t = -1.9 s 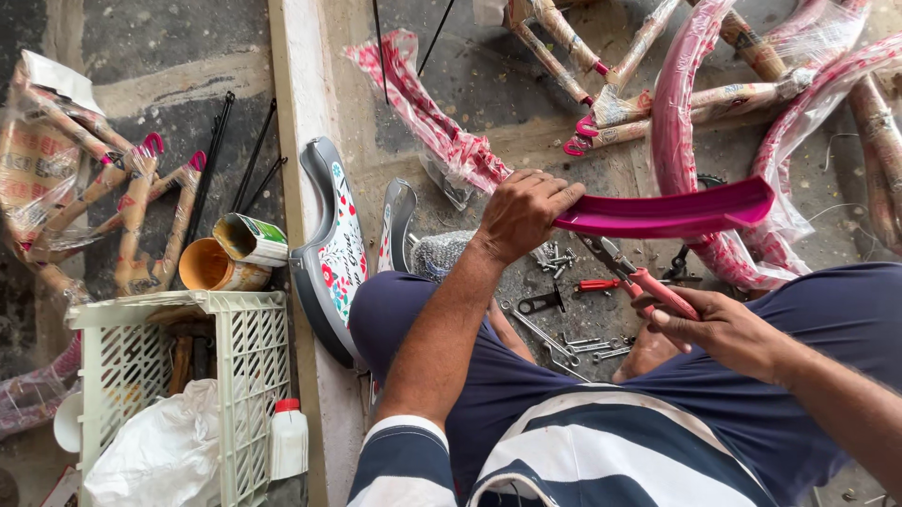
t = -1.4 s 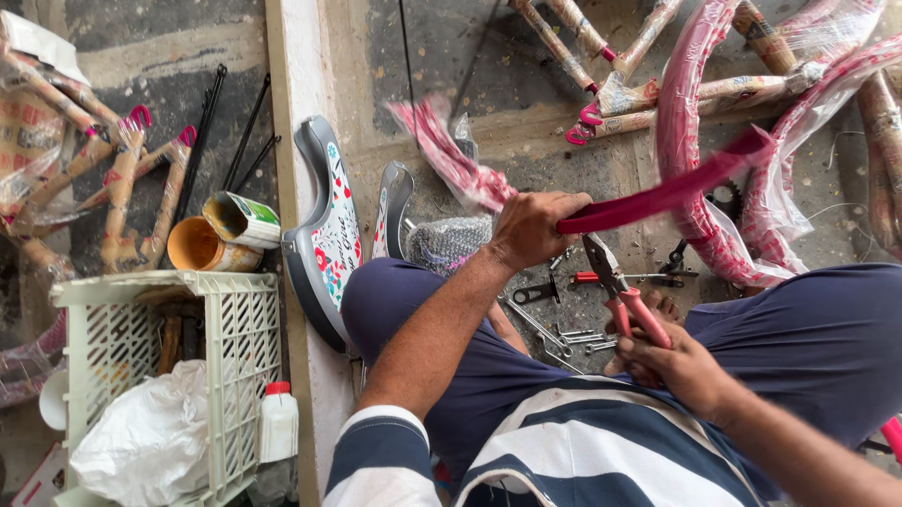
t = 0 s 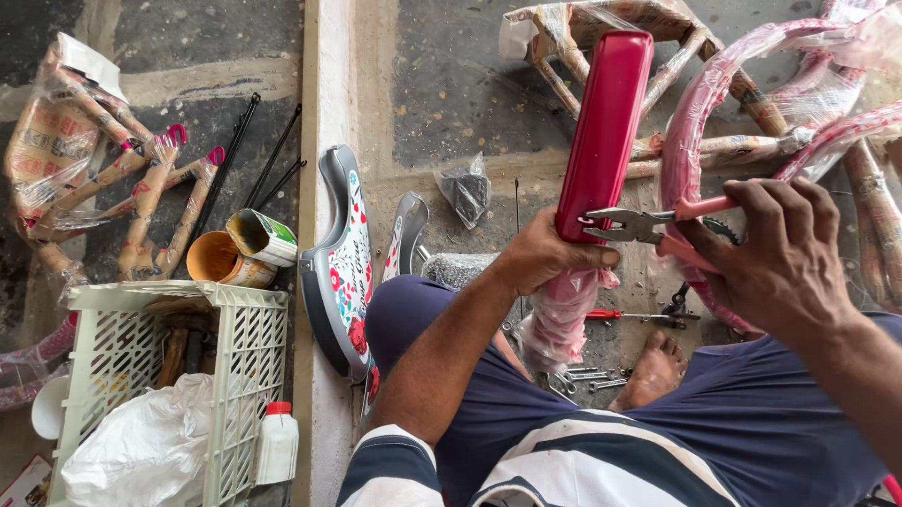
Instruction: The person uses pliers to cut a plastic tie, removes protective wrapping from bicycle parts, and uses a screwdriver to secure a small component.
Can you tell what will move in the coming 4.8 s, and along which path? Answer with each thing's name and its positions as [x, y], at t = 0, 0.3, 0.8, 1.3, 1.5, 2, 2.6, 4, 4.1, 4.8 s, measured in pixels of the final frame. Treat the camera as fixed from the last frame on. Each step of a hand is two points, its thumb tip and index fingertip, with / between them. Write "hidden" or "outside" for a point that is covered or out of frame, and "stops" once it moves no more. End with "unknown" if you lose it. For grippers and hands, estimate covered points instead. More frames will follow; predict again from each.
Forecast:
red-handled pliers: [660, 228] [652, 234] [652, 223] [653, 226] [653, 226] [648, 225] [642, 235] hidden hidden [622, 359]
pink fender with black wire stays: [585, 218] [580, 222] [582, 224] [578, 221] [579, 223] [577, 223] [568, 214] [579, 286] [576, 286] [574, 309]
left hand: [612, 260]/[612, 231] [608, 259]/[609, 234] [607, 255]/[606, 232] [608, 249]/[604, 233] [607, 252]/[600, 231] [607, 249]/[602, 233] [593, 243]/[585, 227] [573, 342]/[564, 336] [579, 339]/[569, 334] [591, 254]/[590, 228]
right hand: [699, 266]/[683, 223] [711, 268]/[707, 247] [704, 238]/[704, 207] [700, 252]/[708, 225] [706, 266]/[721, 252] [710, 234]/[708, 219] [671, 229]/[672, 194] [594, 212]/[580, 195] [587, 224]/[572, 208] [613, 262]/[587, 218]

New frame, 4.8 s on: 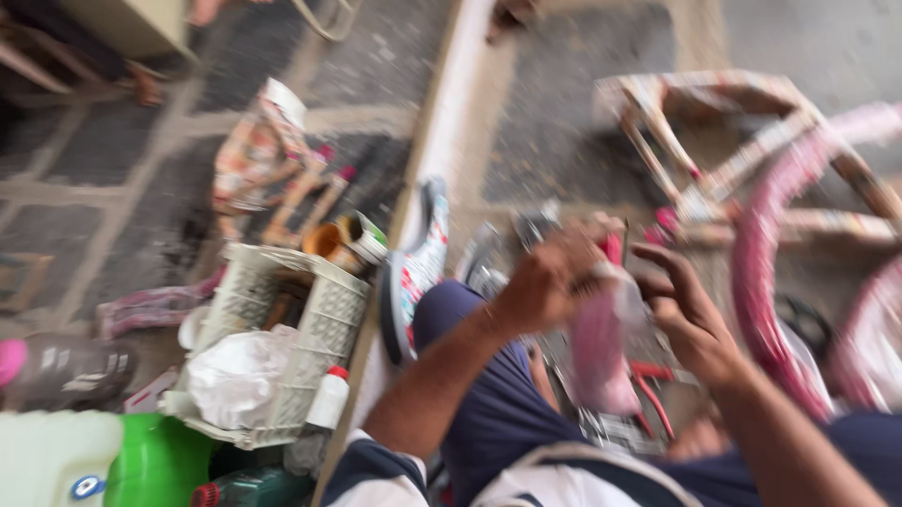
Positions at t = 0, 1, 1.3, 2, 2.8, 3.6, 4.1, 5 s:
pink fender with black wire stays: [599, 338] [621, 332] [636, 318] [598, 325] [616, 319] [661, 324] [645, 311] [649, 316]
left hand: [617, 288]/[620, 265] [620, 295]/[615, 269] [618, 260]/[607, 248] [621, 270]/[599, 254] [659, 282]/[652, 258] [697, 251]/[709, 223] [667, 223]/[679, 202] [666, 215]/[662, 215]
right hand: [647, 308]/[632, 266] [642, 314]/[651, 297] [632, 276]/[645, 263] [628, 266]/[624, 254] [691, 285]/[684, 272] [618, 379]/[682, 331] [641, 360]/[682, 323] [644, 378]/[657, 372]

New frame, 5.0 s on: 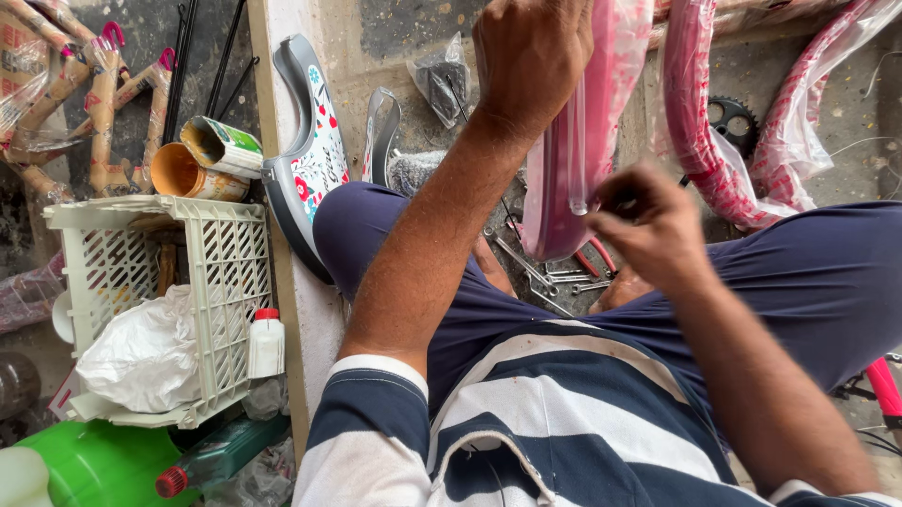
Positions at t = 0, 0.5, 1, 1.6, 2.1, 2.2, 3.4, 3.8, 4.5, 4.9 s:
pink fender with black wire stays: [581, 141] [579, 125] [565, 130] [565, 128] [571, 131] [571, 137] [570, 140] [570, 141] [571, 136] [549, 152]
left hand: outside outside outside outside outside outside outside outside outside [514, 18]/[458, 16]
right hand: [584, 215]/[597, 205] [600, 196]/[569, 190] [573, 210]/[597, 184] [573, 202]/[601, 180] [597, 195]/[593, 185] [594, 203]/[592, 191] [600, 207]/[594, 196] [602, 211]/[597, 207] [556, 221]/[612, 172] [559, 221]/[608, 169]

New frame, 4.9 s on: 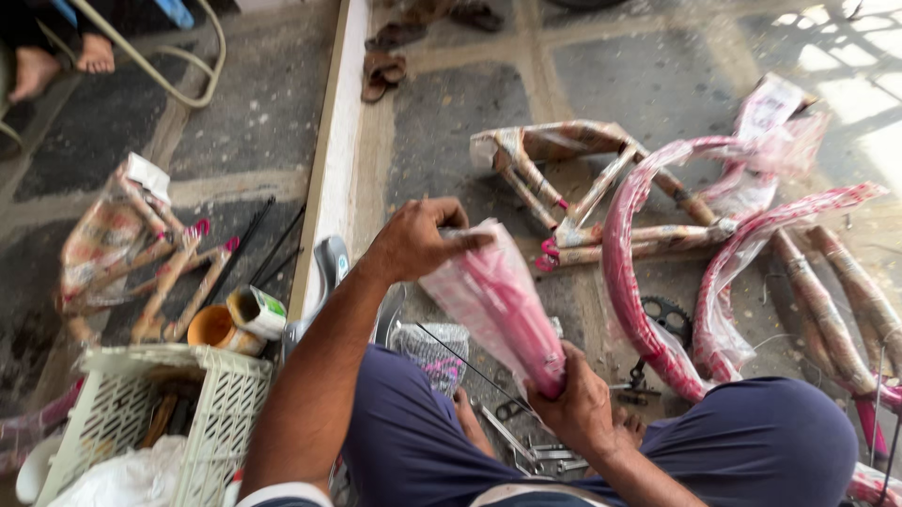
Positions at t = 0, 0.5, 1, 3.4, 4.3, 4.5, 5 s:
pink fender with black wire stays: [514, 324] [514, 323] [516, 295] hidden hidden hidden hidden
short pink fender in plastic sleeve: hidden hidden hidden hidden [596, 269] [594, 256] [444, 237]
left hand: [487, 241]/[454, 239] [454, 224]/[445, 227] [346, 103]/[338, 125] [456, 273]/[467, 248] [491, 285]/[488, 294] [501, 280]/[500, 282] [428, 213]/[450, 206]
right hand: [529, 385]/[561, 342] [520, 391]/[537, 342] [546, 397]/[554, 364] unknown

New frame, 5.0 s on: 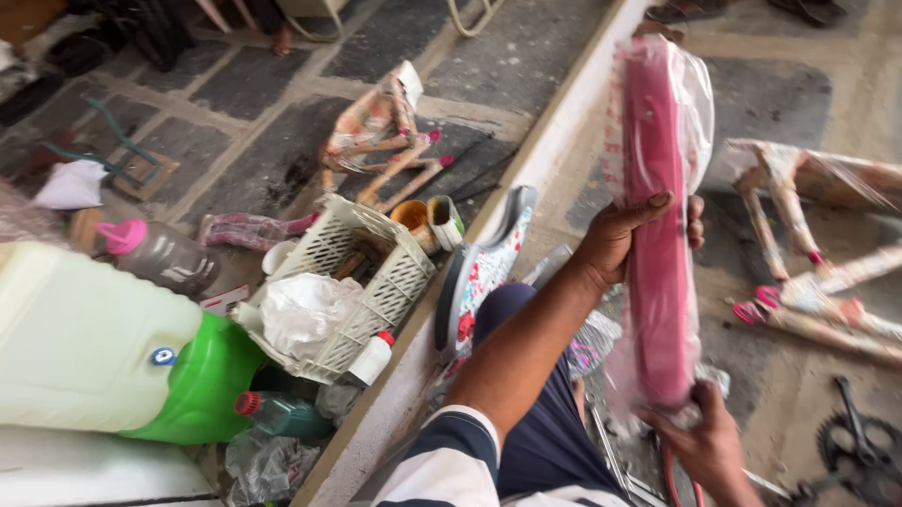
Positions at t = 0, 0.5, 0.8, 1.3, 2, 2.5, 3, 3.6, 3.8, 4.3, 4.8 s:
short pink fender in plastic sleeve: [660, 232] [725, 260] [722, 256] [695, 251] [700, 258] [711, 232] [706, 266] [662, 375] [604, 387] [591, 384] [602, 351]
left hand: [665, 196]/[692, 200] [737, 259]/[769, 265] [754, 300]/[765, 297] [622, 163]/[661, 161] [724, 218]/[717, 200] [724, 212]/[726, 192] [722, 223]/[731, 214] [695, 405]/[715, 389] [633, 432]/[651, 433] [640, 452]/[638, 452] [727, 350]/[737, 305]
right hand: [646, 417]/[688, 380] [651, 382]/[708, 372] [653, 379]/[713, 369] [655, 387]/[710, 375] [647, 387]/[704, 371] [647, 397]/[671, 377] [651, 390]/[654, 368] [722, 480]/[736, 470] [753, 495]/[767, 490] [705, 427]/[704, 417] [684, 409]/[688, 399]

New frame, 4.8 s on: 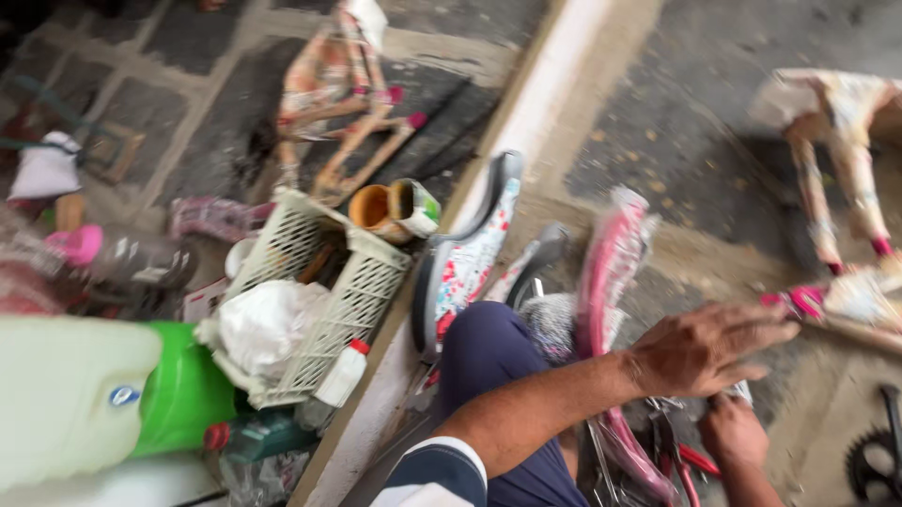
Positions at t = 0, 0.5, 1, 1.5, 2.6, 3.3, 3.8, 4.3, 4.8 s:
small metal bolt and nut: hidden hidden hidden [714, 423] [703, 416] [702, 411] [686, 415] [688, 421] [693, 420]
left hand: [758, 382]/[777, 331] [457, 290]/[283, 277] [360, 318]/[297, 279] [709, 434]/[711, 420] [699, 418]/[704, 412] [694, 408]/[701, 403] [689, 405]/[692, 404] [687, 415]/[692, 413] [692, 430]/[698, 415]
right hand: [705, 405]/[710, 393] [719, 425]/[724, 416] [815, 468]/[809, 454] [737, 442]/[732, 429] [706, 434]/[700, 426] [704, 430]/[703, 422] [692, 433]/[693, 420] [693, 440]/[698, 425] [707, 422]/[697, 419]

